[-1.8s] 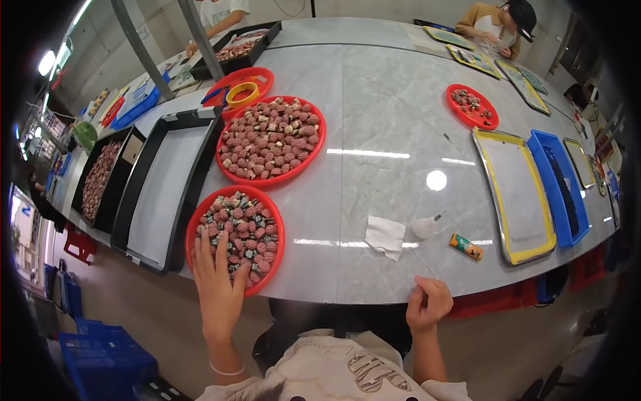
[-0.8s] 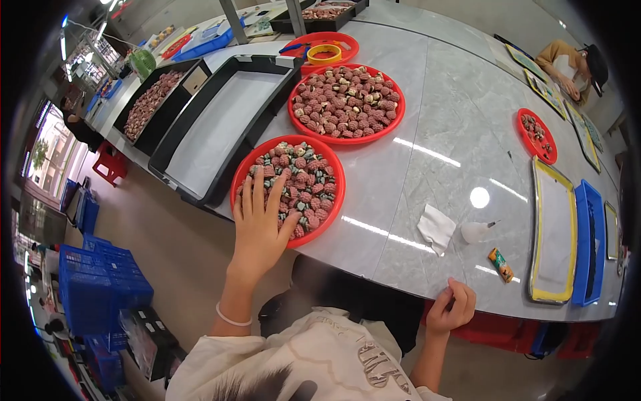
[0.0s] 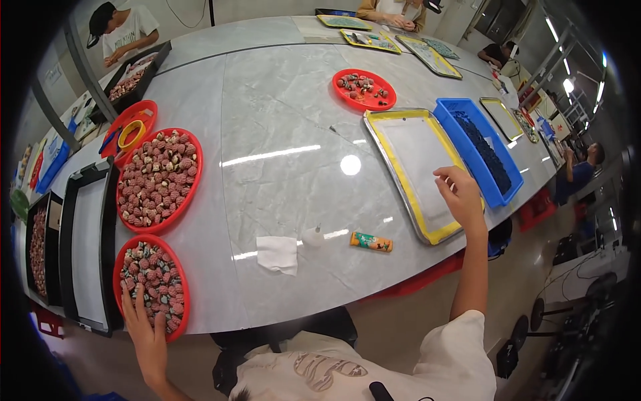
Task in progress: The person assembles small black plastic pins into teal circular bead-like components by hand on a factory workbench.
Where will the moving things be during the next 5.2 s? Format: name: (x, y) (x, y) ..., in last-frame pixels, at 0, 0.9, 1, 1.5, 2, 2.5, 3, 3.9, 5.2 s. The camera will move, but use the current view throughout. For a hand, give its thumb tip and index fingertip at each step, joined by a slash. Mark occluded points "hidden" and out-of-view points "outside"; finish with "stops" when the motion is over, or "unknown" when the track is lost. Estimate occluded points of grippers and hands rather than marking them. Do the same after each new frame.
left hand: (161, 313)/(141, 287) (249, 326)/(254, 313) (250, 346)/(251, 330) (246, 328)/(242, 310) (245, 321)/(244, 306) (244, 333)/(238, 316) (245, 347)/(237, 326) (245, 323)/(235, 319) (258, 319)/(261, 307)
right hand: (441, 182)/(440, 176) (441, 104)/(443, 102) (442, 109)/(445, 104) (484, 157)/(493, 154) (481, 163)/(493, 163) (483, 166)/(493, 160) (478, 161)/(483, 157) (483, 160)/(487, 162) (313, 107)/(315, 117)

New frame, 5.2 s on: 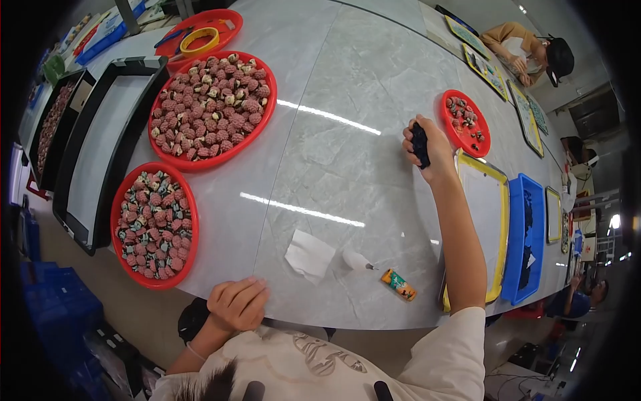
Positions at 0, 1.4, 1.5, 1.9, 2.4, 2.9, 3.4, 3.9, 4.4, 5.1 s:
handful of dark blue ring beads: (420, 145) (397, 165) (396, 165) (381, 156) (347, 168) (337, 171) (337, 171) (316, 165) stops
left hand: (256, 301)/(265, 291) (264, 299)/(268, 297) (263, 299)/(269, 297) (266, 301)/(270, 299) (267, 302)/(271, 300) (268, 304)/(272, 302) (267, 305)/(271, 303) (268, 305)/(273, 304) (262, 304)/(269, 303) (243, 295)/(249, 292)
right hand: (419, 116)/(415, 128) (396, 134)/(388, 145) (397, 135)/(389, 143) (390, 125)/(374, 135) (374, 128)/(349, 135) (361, 170)/(354, 160) (339, 219)/(372, 162) (308, 188)/(321, 137) (354, 181)/(367, 130) (517, 256)/(518, 261)

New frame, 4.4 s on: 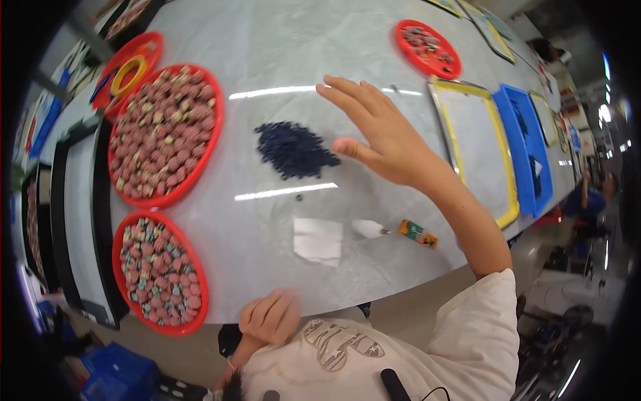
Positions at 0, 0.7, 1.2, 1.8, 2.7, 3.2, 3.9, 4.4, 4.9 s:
handful of dark blue ring beads: hidden hidden hidden hidden (416, 106) (287, 148) hidden hidden hidden
left hand: (291, 307)/(297, 303) (269, 305)/(273, 300) (270, 305)/(276, 294) (271, 302)/(275, 291) (282, 304)/(289, 296) (302, 311)/(305, 313) stops
right hand: (332, 149)/(327, 90) (523, 167)/(524, 172) (530, 170)/(517, 174) (520, 172)/(516, 179) (395, 79)/(414, 106) (267, 126)/(279, 143) (258, 172)/(241, 151) (244, 217)/(202, 200) (291, 199)/(235, 193)

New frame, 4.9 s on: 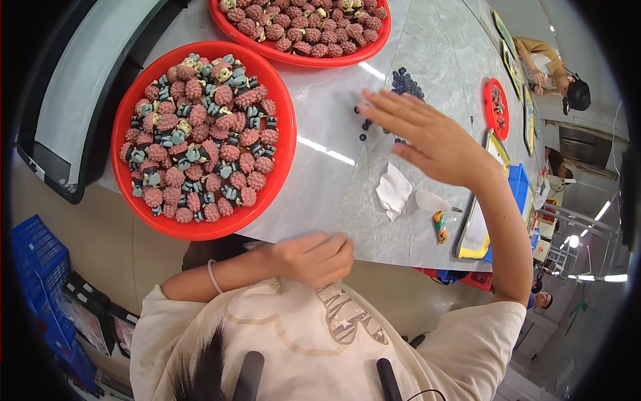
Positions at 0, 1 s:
right hand: (404, 146)/(370, 108) (404, 114)/(376, 107)

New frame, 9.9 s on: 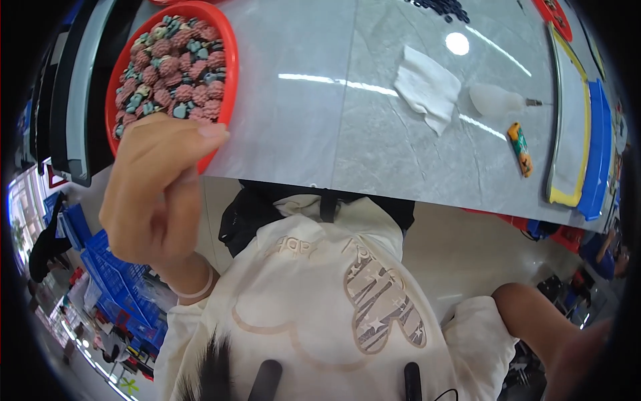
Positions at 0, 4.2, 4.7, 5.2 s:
left hand: (186, 158)/(195, 132) (191, 162)/(199, 140) (203, 160)/(219, 131) unknown

